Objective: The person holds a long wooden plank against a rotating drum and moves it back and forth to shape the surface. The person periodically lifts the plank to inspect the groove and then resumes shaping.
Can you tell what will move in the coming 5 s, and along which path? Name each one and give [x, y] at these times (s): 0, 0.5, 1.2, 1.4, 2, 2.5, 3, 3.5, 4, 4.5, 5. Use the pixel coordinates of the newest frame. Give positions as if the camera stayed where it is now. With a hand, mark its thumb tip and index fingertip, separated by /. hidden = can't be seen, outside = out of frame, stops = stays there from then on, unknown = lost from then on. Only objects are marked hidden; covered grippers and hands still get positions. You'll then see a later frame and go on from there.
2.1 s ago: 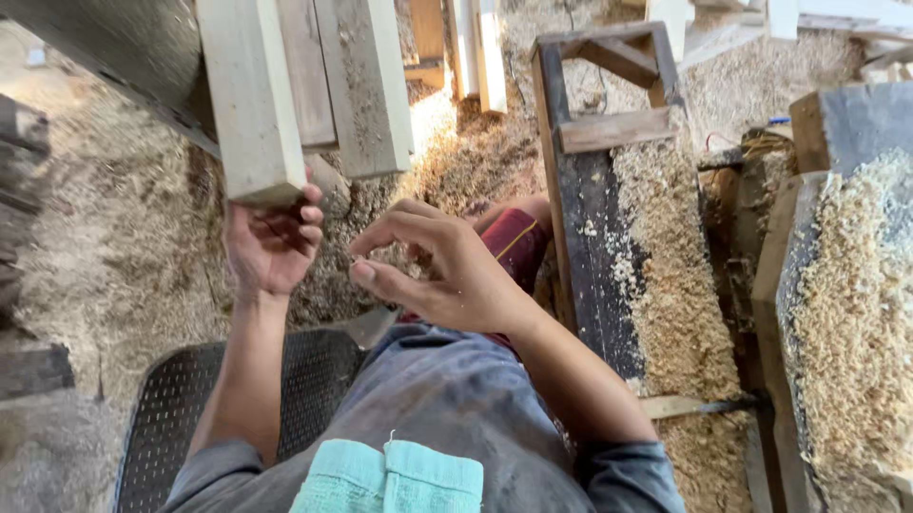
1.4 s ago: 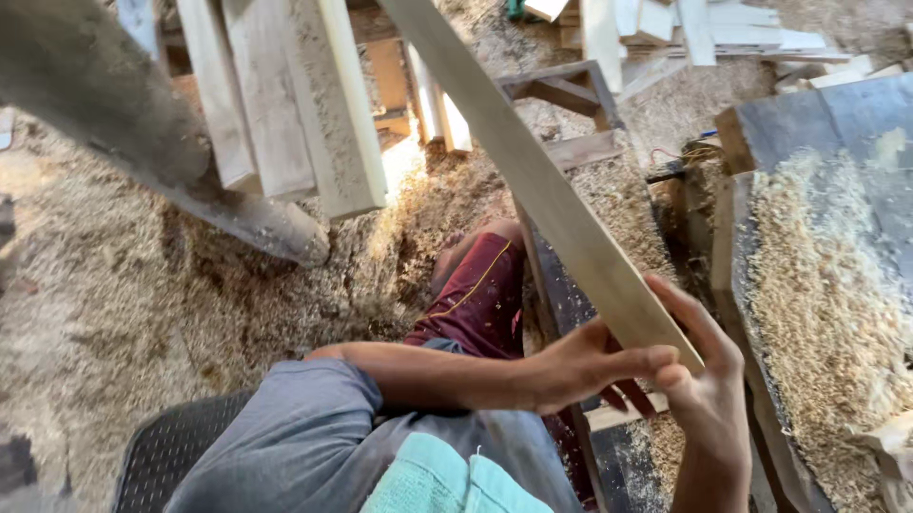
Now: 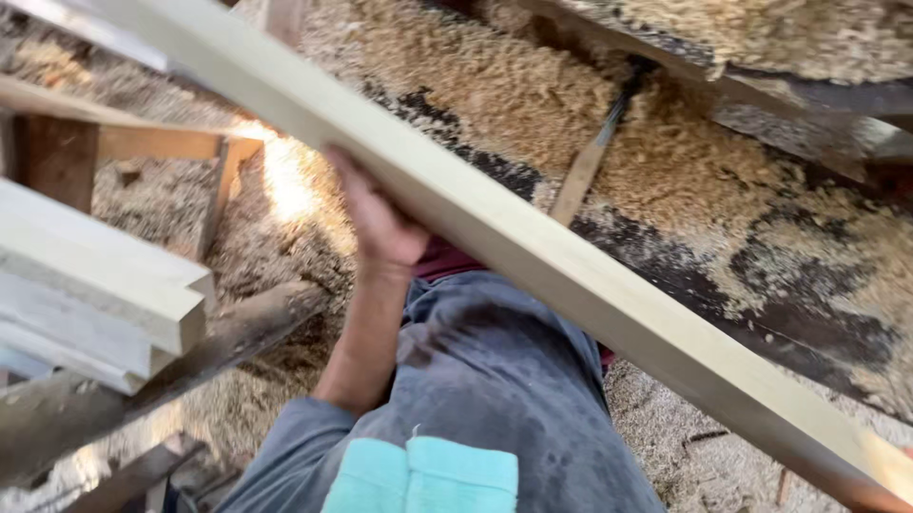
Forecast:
long pale wooden plank: [414, 178] [404, 163] [342, 112] [340, 126] [335, 104] [359, 112] [348, 113] [364, 90] [364, 43] [355, 35] [345, 33]
left hand: [329, 151]/[377, 125] [363, 142]/[382, 136] [508, 220]/[501, 217] [540, 308]/[528, 299] [458, 273]/[497, 280] [433, 273]/[471, 251] [526, 244]/[520, 140] [511, 217]/[505, 141] [462, 181]/[447, 108] [455, 164]/[435, 93] [461, 160]/[436, 93]
right hand: outside/[912, 440] [886, 419]/[867, 419] [725, 242]/[717, 255] [713, 238]/[703, 250] [695, 225]/[687, 235] [722, 232]/[709, 244] [713, 226]/[706, 240] [706, 225]/[715, 220] [650, 175]/[658, 174] [636, 164]/[645, 163] [639, 162]/[653, 162]

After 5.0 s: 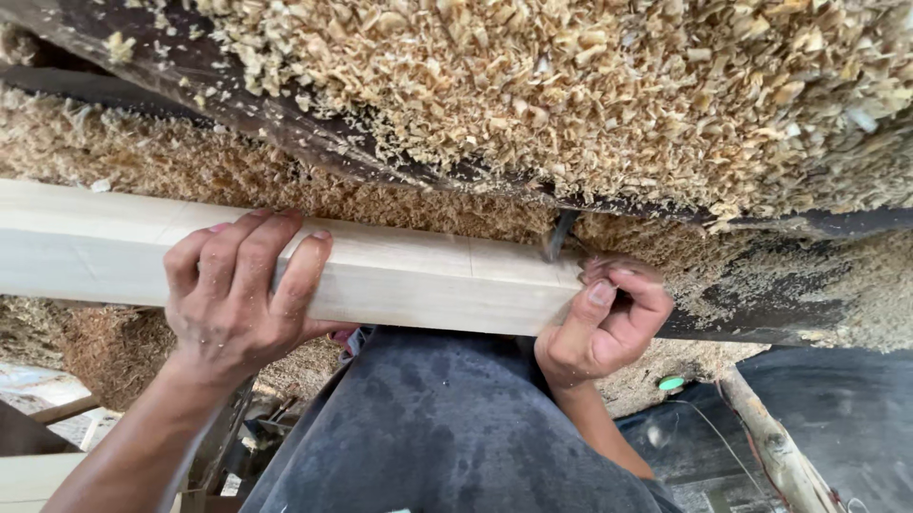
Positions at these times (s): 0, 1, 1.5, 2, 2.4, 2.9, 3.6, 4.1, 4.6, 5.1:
long pale wooden plank: [143, 249] [150, 257] [134, 278] [153, 234] [148, 246] [128, 231] [122, 238] [150, 236] [136, 264] [148, 245]
left hand: [382, 321]/[319, 232] [476, 320]/[417, 229] [478, 332]/[426, 240] [473, 319]/[419, 230] [477, 320]/[417, 231] [477, 320]/[425, 226] [473, 319]/[421, 229] [478, 309]/[421, 226] [483, 327]/[424, 233] [484, 318]/[431, 232]
right hand: [604, 285]/[622, 275] [624, 267]/[645, 264] [617, 285]/[637, 283] [614, 271]/[635, 271] [623, 260]/[646, 263] [612, 276]/[633, 278] [618, 268]/[641, 271] [623, 258]/[651, 261] [617, 275]/[640, 280] [621, 270]/[645, 274]

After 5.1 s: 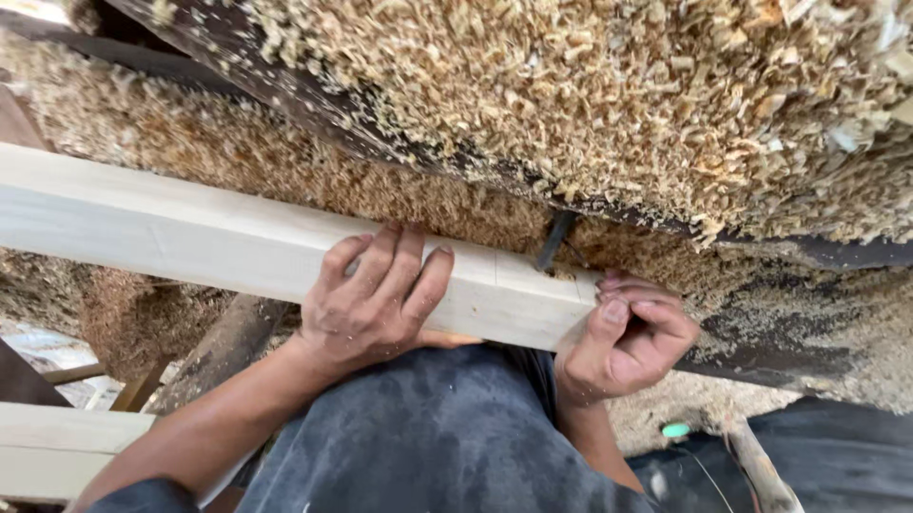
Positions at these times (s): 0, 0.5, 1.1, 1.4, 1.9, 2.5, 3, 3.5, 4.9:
long pale wooden plank: [157, 225] [161, 212] [141, 261] [140, 226] [156, 208] [125, 245] [149, 216] stops
left hand: [479, 328]/[435, 238] [479, 321]/[433, 234] [485, 340]/[440, 241] [483, 335]/[440, 241] [490, 318]/[443, 226] [493, 340]/[447, 235] [488, 329]/[448, 242] [495, 325]/[449, 234] [496, 328]/[455, 240]
right hand: [620, 295]/[644, 301] [629, 286]/[655, 295] [616, 302]/[639, 310] [626, 302]/[648, 310] [639, 277]/[668, 286] [622, 298]/[647, 309] [637, 293]/[662, 301] [646, 281]/[673, 290] [637, 293]/[665, 301]

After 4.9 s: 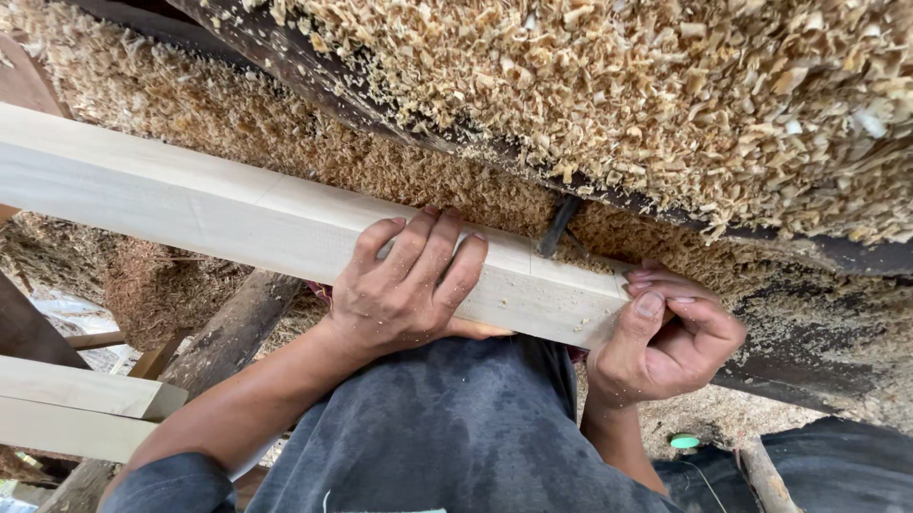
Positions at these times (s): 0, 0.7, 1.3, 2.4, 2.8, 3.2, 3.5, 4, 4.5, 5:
long pale wooden plank: [164, 197] [160, 196] [157, 209] [167, 206] [151, 226] [135, 233] [136, 228] [156, 236] [161, 209] [168, 249]
left hand: [506, 326]/[466, 236] [520, 321]/[470, 218] [509, 337]/[472, 245] [513, 328]/[473, 234] [510, 332]/[475, 246] [519, 326]/[480, 223] [509, 322]/[470, 229] [496, 329]/[459, 234] [489, 332]/[443, 231] [479, 335]/[435, 230]
right hand: [653, 294]/[683, 304] [666, 277]/[689, 285] [658, 302]/[682, 314] [670, 288]/[695, 301] [673, 297]/[700, 308] [662, 279]/[687, 286] [672, 274]/[699, 279] [638, 292]/[661, 296] [626, 288]/[653, 289] [606, 285]/[632, 288]

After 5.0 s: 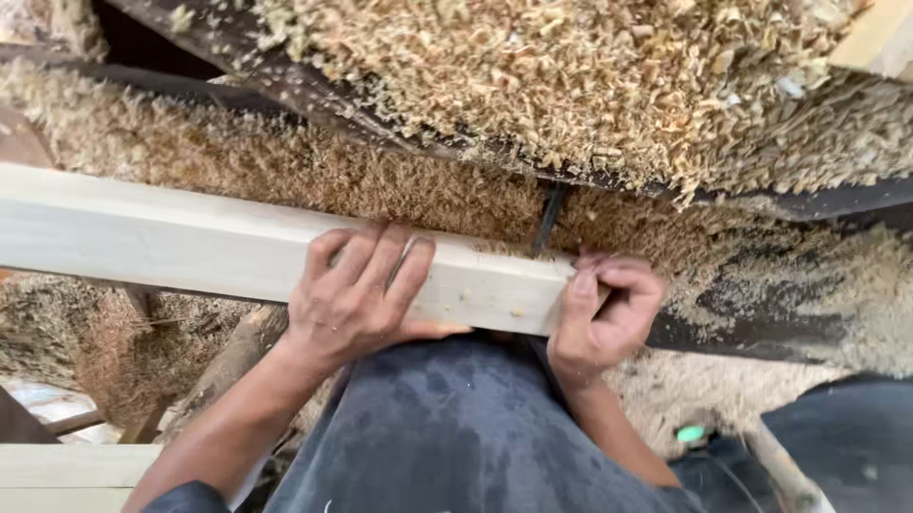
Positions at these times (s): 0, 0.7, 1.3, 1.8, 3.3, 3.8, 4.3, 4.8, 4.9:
long pale wooden plank: [150, 235] [155, 215] [103, 203] [146, 171] [155, 183] [129, 175] [180, 168] [133, 205] [142, 192]
left hand: [477, 310]/[426, 209] [461, 297]/[408, 203] [474, 304]/[424, 202] [513, 288]/[469, 195] [467, 283]/[426, 185] [450, 289]/[400, 188] [475, 269]/[428, 183] [467, 297]/[424, 201] [453, 294]/[411, 196]
right hand: [594, 254]/[618, 255] [594, 249]/[625, 253] [610, 250]/[641, 259] [655, 243]/[683, 251] [631, 244]/[656, 246] [610, 247]/[634, 251] [618, 247]/[641, 252] [635, 249]/[662, 258] [620, 247]/[645, 255]

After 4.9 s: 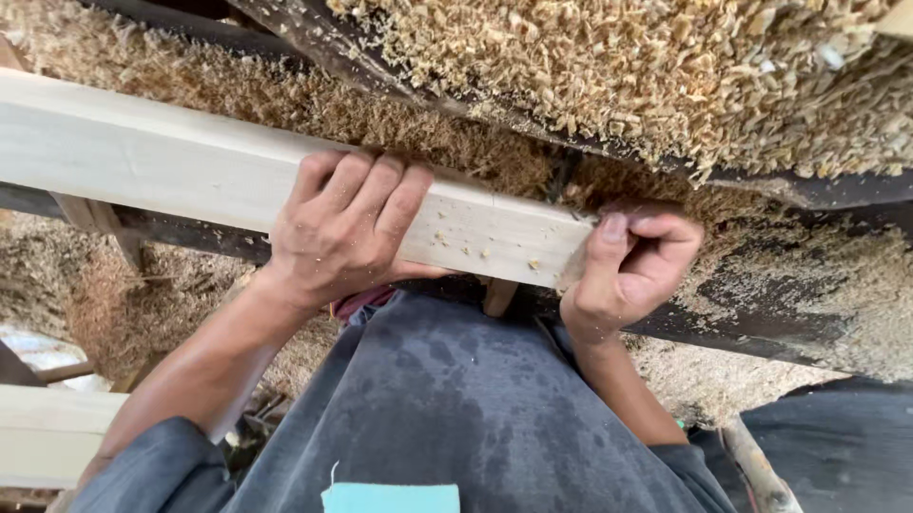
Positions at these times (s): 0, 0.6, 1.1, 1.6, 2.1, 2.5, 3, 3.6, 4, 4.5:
long pale wooden plank: [150, 157] [157, 159] [156, 153] [125, 167] outside outside [85, 230] [321, 253] [351, 233] [348, 235]
left hand: [450, 268]/[409, 171] [442, 266]/[391, 171] [477, 260]/[428, 162] [476, 281]/[434, 171] [483, 312]/[443, 198] [491, 327]/[466, 234] [607, 422]/[637, 348] [402, 311]/[336, 216] [487, 327]/[431, 230] [450, 310]/[387, 209]
right hand: [616, 223]/[641, 231] [594, 223]/[616, 229] [624, 220]/[651, 228] [639, 232]/[665, 246] [648, 245]/[661, 245] [633, 289]/[645, 276] [599, 381]/[664, 334] [600, 369]/[684, 324] [571, 347]/[669, 288] [584, 341]/[655, 285]

